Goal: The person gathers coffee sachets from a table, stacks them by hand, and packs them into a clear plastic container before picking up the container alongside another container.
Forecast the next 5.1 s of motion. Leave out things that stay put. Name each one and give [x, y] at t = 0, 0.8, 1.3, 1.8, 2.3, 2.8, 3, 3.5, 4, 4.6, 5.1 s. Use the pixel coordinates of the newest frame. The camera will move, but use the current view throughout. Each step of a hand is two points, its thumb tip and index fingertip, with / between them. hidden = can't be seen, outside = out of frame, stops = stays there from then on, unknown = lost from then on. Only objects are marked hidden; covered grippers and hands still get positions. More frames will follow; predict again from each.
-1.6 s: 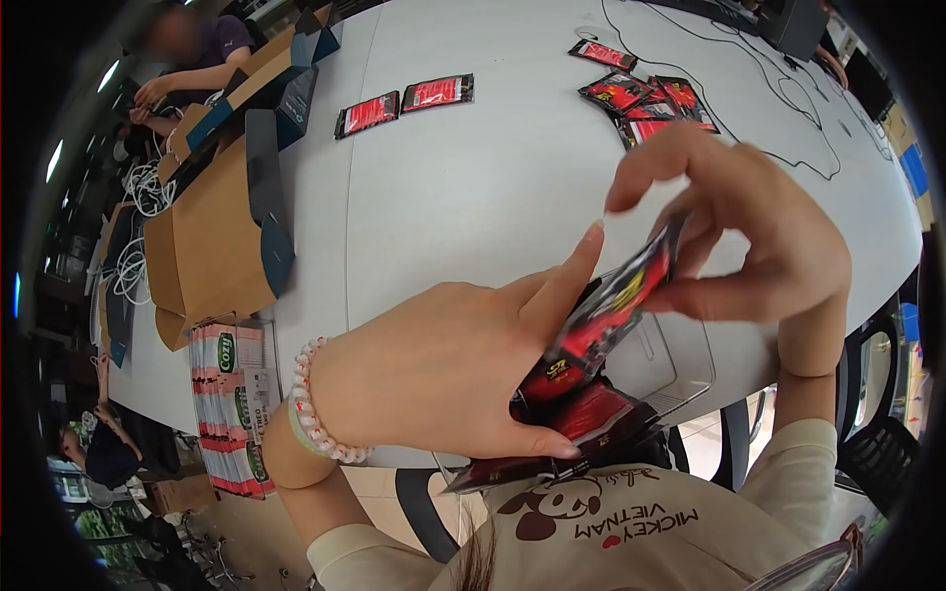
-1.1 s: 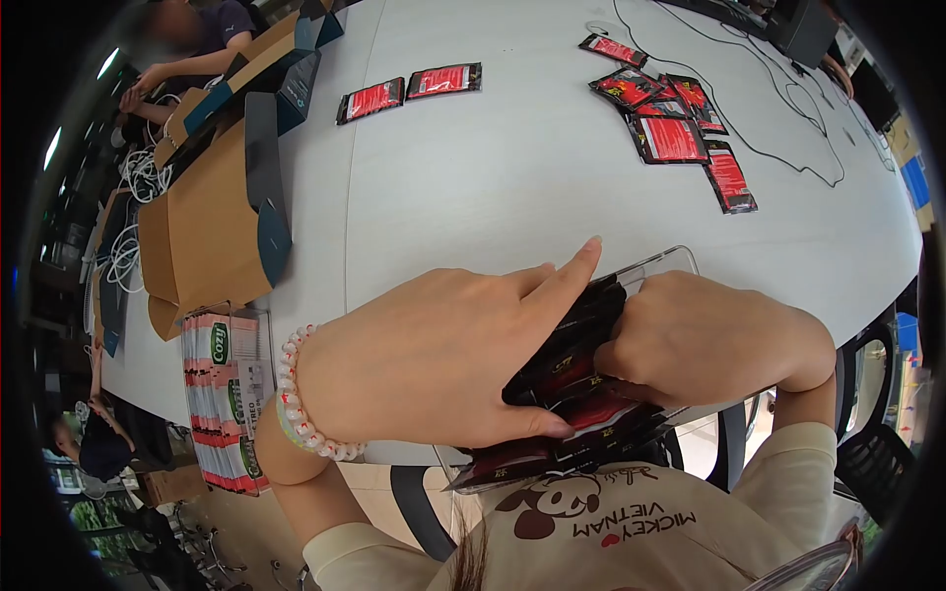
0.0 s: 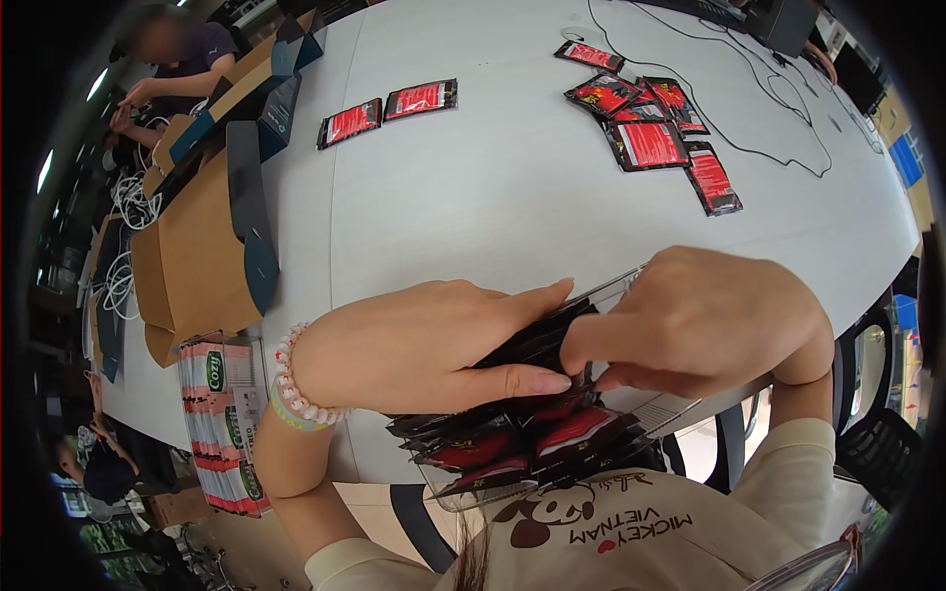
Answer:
clear plastic container: [554, 392] [538, 389] [536, 395] [531, 398] [530, 405] [542, 396] [541, 395] [535, 399] [533, 399] [536, 404] [530, 406]
red and black coffee sachet: [647, 145] [632, 164] [633, 179] [608, 179] [360, 454] [382, 434] [369, 450] [390, 458] hidden hidden hidden
red and black coffee sachet: [421, 99] [421, 99] [421, 99] [421, 99] [421, 99] [421, 99] [421, 99] [421, 99] [421, 99] [432, 108] [454, 114]
left hand: [558, 397]/[557, 285] [512, 508]/[462, 415] [463, 484]/[451, 430] [444, 481]/[435, 438] [446, 490]/[437, 435] [458, 485]/[437, 444] [470, 515]/[439, 455] [468, 507]/[444, 440] [466, 480]/[448, 410] [482, 501]/[428, 450] [513, 520]/[473, 365]
right hand: [633, 363]/[609, 350] [659, 168]/[636, 132] [659, 197]/[636, 166] [651, 183]/[597, 141] [475, 416]/[417, 400] [484, 414]/[404, 396] [468, 447]/[411, 412] [470, 438]/[443, 412] [391, 192]/[343, 176] [461, 129]/[454, 124] [488, 110]/[467, 100]

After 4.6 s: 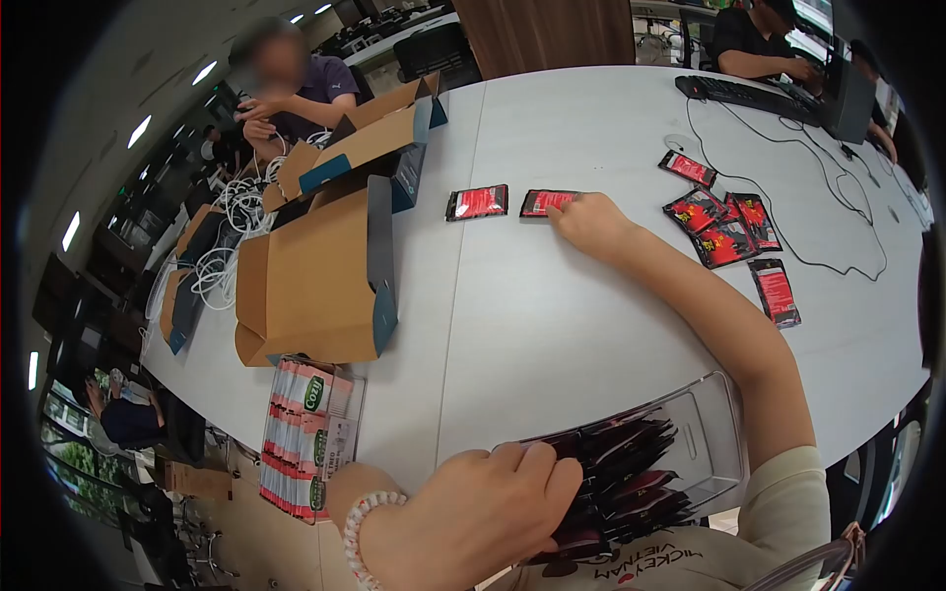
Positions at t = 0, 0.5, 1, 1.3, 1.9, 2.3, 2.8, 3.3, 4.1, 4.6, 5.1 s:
red and black coffee sachet: [551, 204] [577, 225] [751, 340] [737, 392] [746, 396] [685, 421] [665, 423] [684, 426] [676, 407] [666, 404] [693, 399]
left hand: [561, 538]/[535, 493] [573, 560]/[583, 436] [649, 553]/[623, 437] [608, 538]/[583, 458] [633, 507]/[655, 446] [662, 500]/[677, 434] [645, 500]/[644, 431] [642, 517]/[646, 441] [641, 511]/[631, 416] [630, 520]/[632, 435] [638, 550]/[619, 416]
right hand: [577, 230]/[570, 223] [607, 224]/[591, 214] [803, 309]/[788, 300] [784, 368]/[771, 361] [778, 374]/[762, 364] [706, 409]/[702, 401] [704, 410]/[695, 413] [718, 388]/[717, 392] [700, 404]/[689, 376] [701, 395]/[680, 364] [689, 505]/[676, 391]

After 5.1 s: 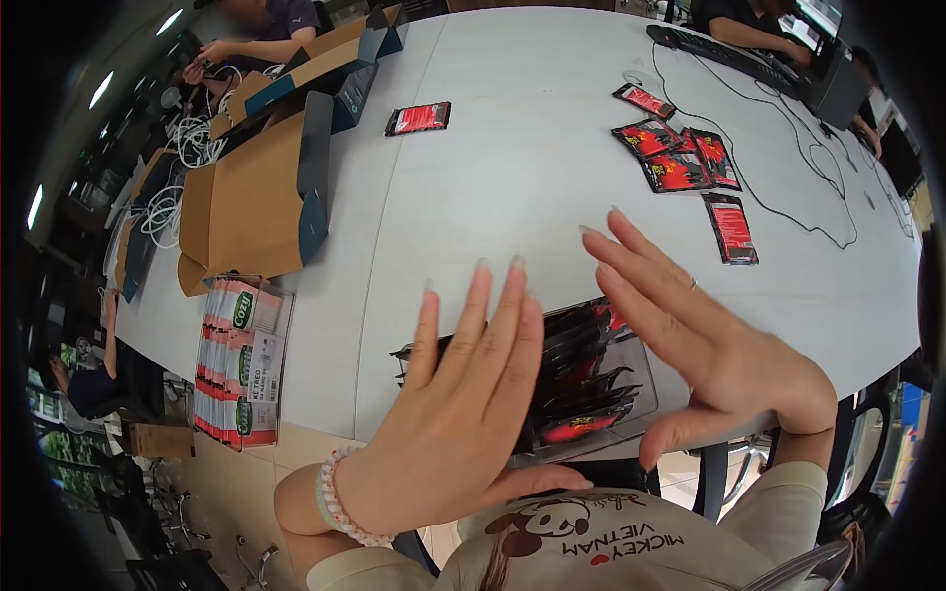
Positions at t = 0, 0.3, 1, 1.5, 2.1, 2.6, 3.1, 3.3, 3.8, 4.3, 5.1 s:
red and black coffee sachet: [730, 228] [730, 228] [730, 228] [730, 228] [723, 233] [593, 170] [579, 190] [555, 169] [554, 166] [551, 157] [508, 156]
red and black coffee sachet: [677, 171] [677, 171] [677, 171] [677, 171] [677, 171] [677, 171] [677, 171] [683, 169] [674, 166] [614, 207] [552, 161]
left hand: [567, 483]/[533, 305] [511, 505]/[448, 332] [542, 441]/[527, 322] [548, 446]/[538, 322] [524, 269]/[542, 205] [589, 183]/[598, 172] [583, 172]/[599, 193] [554, 144]/[579, 150] [568, 159]/[578, 146] [566, 152]/[570, 139] [551, 147]/[560, 151]
right hand: [626, 430]/[596, 267] [618, 511]/[647, 310] [583, 498]/[622, 306] [586, 488]/[609, 329] [730, 275]/[735, 251] [608, 178]/[597, 159] [610, 216]/[590, 195] [673, 197]/[658, 169] [656, 189]/[662, 171] [656, 175]/[659, 174] [657, 179]/[662, 155]

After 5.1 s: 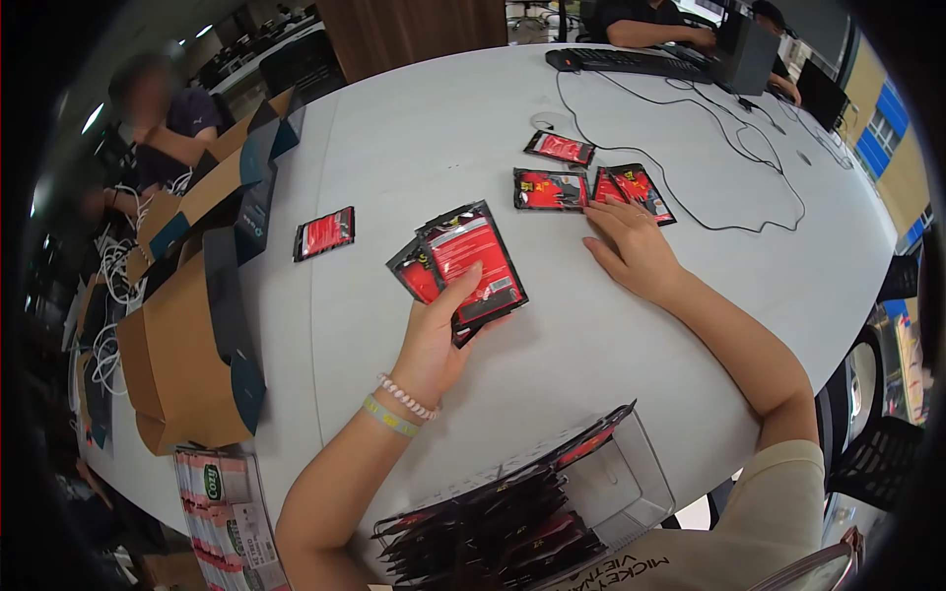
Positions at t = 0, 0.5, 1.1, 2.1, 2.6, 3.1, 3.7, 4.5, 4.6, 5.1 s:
red and black coffee sachet: [423, 278] [426, 272] [447, 260] hidden hidden hidden hidden hidden hidden hidden
red and black coffee sachet: [550, 189] [550, 189] [550, 189] [473, 258] [468, 267] [475, 274] [464, 279] [462, 279] [461, 278] hidden
red and black coffee sachet: [560, 148] [560, 148] [560, 148] [560, 148] [560, 148] [560, 148] [558, 148] [555, 134] [544, 137] [458, 252]
stack of coffee sachets: hidden hidden hidden [455, 258] [449, 265] [456, 267] [442, 271] [441, 273] [438, 273] [438, 262]
left hand: [467, 263]/[479, 257] [475, 259]/[490, 252] [515, 273]/[463, 225] [515, 283]/[485, 247] [489, 263]/[486, 252] [496, 271]/[491, 256] [449, 255]/[466, 244] [443, 252]/[465, 241] [436, 249]/[459, 240] [435, 244]/[462, 236]
right hand: [591, 244]/[591, 214] [547, 288]/[551, 257] [511, 316]/[502, 286] [519, 279]/[493, 277] [523, 312]/[495, 315] [522, 313]/[504, 312] [574, 197]/[582, 174] [582, 172]/[586, 147] [580, 174]/[576, 155] [532, 260]/[505, 254]

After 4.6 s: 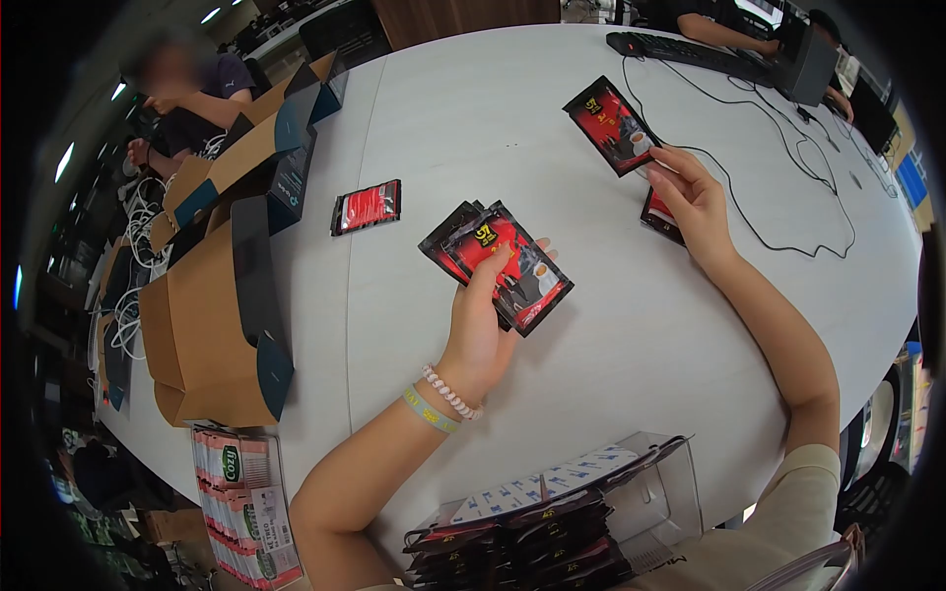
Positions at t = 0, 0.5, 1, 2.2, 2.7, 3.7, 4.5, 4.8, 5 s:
red and black coffee sachet: [612, 126] [515, 242] [513, 265] hidden hidden hidden hidden hidden hidden
red and black coffee sachet: [705, 207] [705, 207] [705, 207] [705, 207] [705, 207] [614, 291] hidden hidden hidden
red and black coffee sachet: [661, 211] [661, 211] [665, 206] [581, 322] [555, 280] hidden hidden hidden hidden
stack of coffee sachets: [495, 266] [498, 256] [501, 263] [578, 300] [537, 275] [590, 291] [496, 275] [405, 273] [419, 280]
left hand: [497, 241]/[520, 231] [498, 237]/[525, 228] [518, 256]/[536, 239] [602, 330]/[589, 269] [567, 279]/[567, 260] [610, 352]/[548, 242] [549, 327]/[438, 189] [450, 285]/[353, 201] [462, 293]/[426, 235]
right hand: [653, 173]/[649, 151] [604, 266]/[572, 254] [678, 243]/[662, 217] [636, 319]/[600, 300] [668, 221]/[667, 160] [598, 353]/[575, 233] [493, 354]/[511, 193] [423, 342]/[418, 196] [449, 227]/[436, 154]

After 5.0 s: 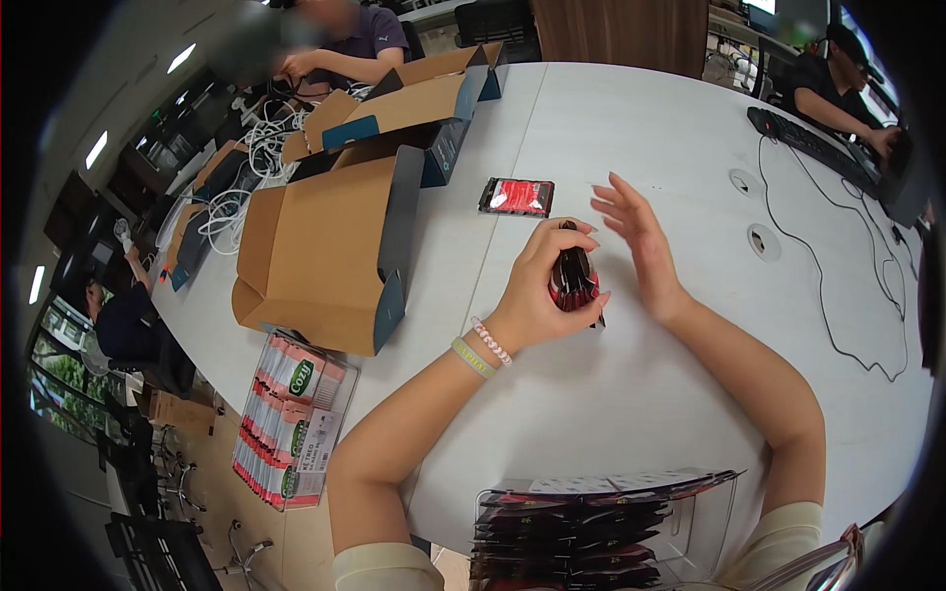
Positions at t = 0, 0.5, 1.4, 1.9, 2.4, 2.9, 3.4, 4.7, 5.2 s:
red and black coffee sachet: [517, 197] [543, 202] [608, 284] [601, 292] hidden hidden hidden hidden hidden
stack of coffee sachets: [572, 275] [580, 280] [596, 283] [591, 289] [604, 287] [599, 272] [626, 293] [702, 538] [689, 556]
left hand: [601, 299]/[593, 240] [597, 297]/[601, 234] [623, 322]/[606, 226] [611, 319]/[602, 233] [604, 311]/[587, 206] [575, 241]/[599, 241] [612, 264]/[621, 255] outside/[662, 504] outside/[665, 502]
right hand: [618, 241]/[613, 176] [557, 228]/[559, 201] [602, 283]/[602, 270] [608, 298]/[580, 241] [598, 338]/[580, 276] [575, 327]/[604, 226] [611, 338]/[639, 258] [667, 554]/[703, 500] [668, 574]/[792, 445]

